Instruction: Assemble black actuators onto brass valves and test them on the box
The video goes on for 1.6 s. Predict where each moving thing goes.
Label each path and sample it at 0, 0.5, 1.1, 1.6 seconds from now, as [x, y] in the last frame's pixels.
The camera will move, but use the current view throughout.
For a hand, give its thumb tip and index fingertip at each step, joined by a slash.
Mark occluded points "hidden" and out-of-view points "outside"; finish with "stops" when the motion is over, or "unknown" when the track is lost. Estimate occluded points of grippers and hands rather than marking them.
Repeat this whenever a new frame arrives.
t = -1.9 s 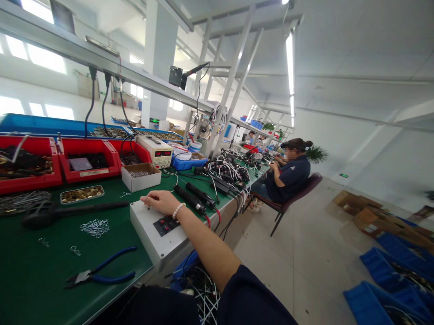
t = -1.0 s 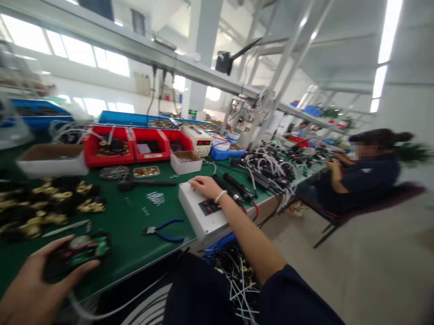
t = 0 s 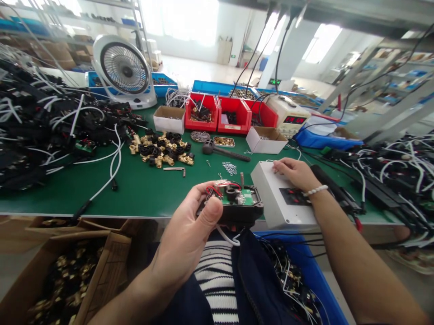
left hand: [218, 190]/[228, 184] [214, 184]/[240, 190] [199, 180]/[236, 189] [206, 184]/[223, 178]
right hand: [271, 161]/[273, 170] [269, 165]/[273, 170] [267, 169]/[271, 170] [270, 162]/[275, 171]

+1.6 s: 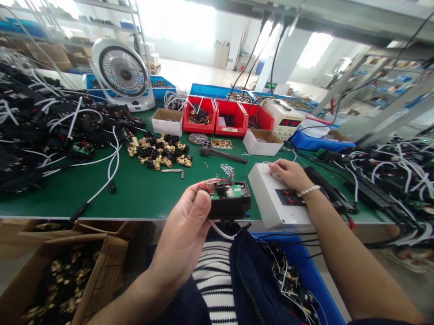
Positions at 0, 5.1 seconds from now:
black actuator with white cable: [227, 199] [180, 195]
left hand: [204, 185]/[220, 180] [235, 248]/[223, 211]

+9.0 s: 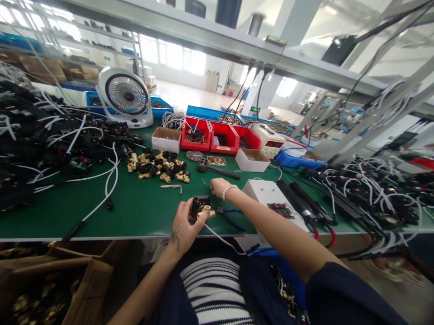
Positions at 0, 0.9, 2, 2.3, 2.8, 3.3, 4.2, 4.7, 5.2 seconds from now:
black actuator with white cable: [199, 206] [199, 206] [213, 217] [214, 219] [214, 222] [204, 227] [198, 208] stops
brass valve with black collar: [206, 212] [206, 213] [225, 248] [226, 247] [226, 247] [217, 241] [204, 219] stops
black mallet: [215, 171] [215, 171] [215, 171] [215, 171] [215, 171] [215, 171] [211, 169] [225, 149] [237, 183]
small metal retaining clip: hidden hidden [249, 218] [246, 225] [219, 227] [209, 228] [201, 207] [202, 208] [204, 209]
left hand: [204, 212]/[198, 200] [203, 213]/[198, 199] [222, 249]/[205, 204] [225, 251]/[209, 205] [226, 249]/[212, 206] [217, 244]/[208, 207] [205, 222]/[196, 198] [206, 223]/[197, 198] [207, 224]/[200, 199]
right hand: [207, 191]/[209, 187] [212, 185]/[214, 180] [251, 212]/[249, 213] [246, 214]/[236, 212] [225, 220]/[224, 223] [214, 219]/[214, 226] [216, 171]/[217, 163] [222, 153]/[223, 162] [236, 191]/[246, 206]

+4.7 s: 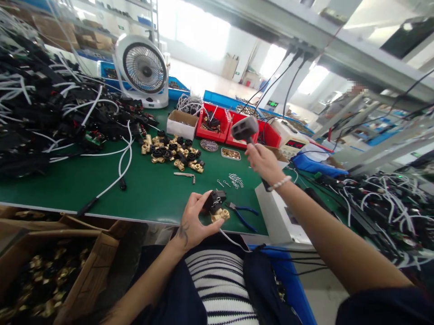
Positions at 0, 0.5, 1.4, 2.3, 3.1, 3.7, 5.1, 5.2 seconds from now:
black actuator with white cable: [214, 201] [216, 202] [218, 202] [218, 203] [215, 212] [222, 203] stops
black mallet: [251, 142] [272, 183] [293, 173] [263, 191] [223, 199] [250, 180] [244, 209] [271, 193]
left hand: [221, 218]/[213, 191] [222, 219]/[217, 192] [223, 220]/[218, 193] [224, 220]/[219, 194] [228, 221]/[221, 207] [227, 220]/[219, 210] stops
right hand: [246, 146]/[244, 157] [267, 191]/[271, 208] [277, 179]/[273, 203] [252, 197]/[264, 215] [225, 205]/[224, 208] [241, 190]/[242, 195] [250, 204]/[264, 224] [261, 196]/[267, 219]

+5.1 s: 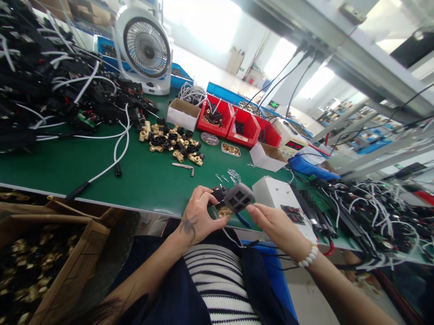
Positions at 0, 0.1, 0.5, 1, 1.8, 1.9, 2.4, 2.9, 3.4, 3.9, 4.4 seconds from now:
black mallet: [245, 204] [274, 189] [287, 186] [240, 203] [263, 191] [274, 188] [239, 201] [258, 189] [260, 191] [240, 201] [242, 158]
left hand: [227, 214]/[218, 205] [227, 215]/[218, 205] [226, 214]/[218, 205] [227, 213]/[217, 205] [227, 213]/[216, 205] [227, 213]/[216, 205] [227, 212]/[217, 204] [228, 212]/[218, 195] [228, 212]/[219, 184] stops
right hand: [252, 199]/[263, 220] [265, 192]/[267, 215] [271, 188]/[269, 211] [248, 200]/[257, 217] [255, 194]/[261, 212] [259, 192]/[262, 211] [244, 199]/[254, 216] [252, 192]/[258, 211] [253, 193]/[256, 212] [242, 200]/[252, 217] [239, 169]/[241, 173]

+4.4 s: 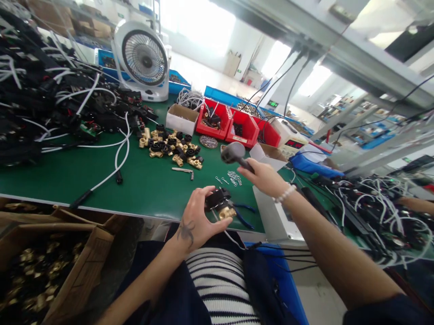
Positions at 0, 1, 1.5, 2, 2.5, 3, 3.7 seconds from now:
black actuator with white cable: [217, 200] [259, 213] [274, 219] [267, 222] [254, 231] [267, 248] [271, 254]
brass valve with black collar: [227, 212] [265, 249] [282, 257] [275, 255] hidden hidden hidden
small metal retaining clip: [222, 204] [262, 230] [277, 236] [271, 234] hidden hidden hidden
left hand: [228, 217]/[216, 188] [272, 265]/[261, 225] [264, 235]/[273, 237] [260, 233]/[268, 229] [263, 254]/[253, 211] [279, 284]/[275, 225] [277, 286]/[281, 228]
right hand: [238, 171]/[240, 175] [270, 230]/[262, 194] [289, 234]/[281, 205] [279, 229]/[269, 208] [283, 184]/[282, 177] [275, 185]/[273, 184] [280, 179]/[278, 187]

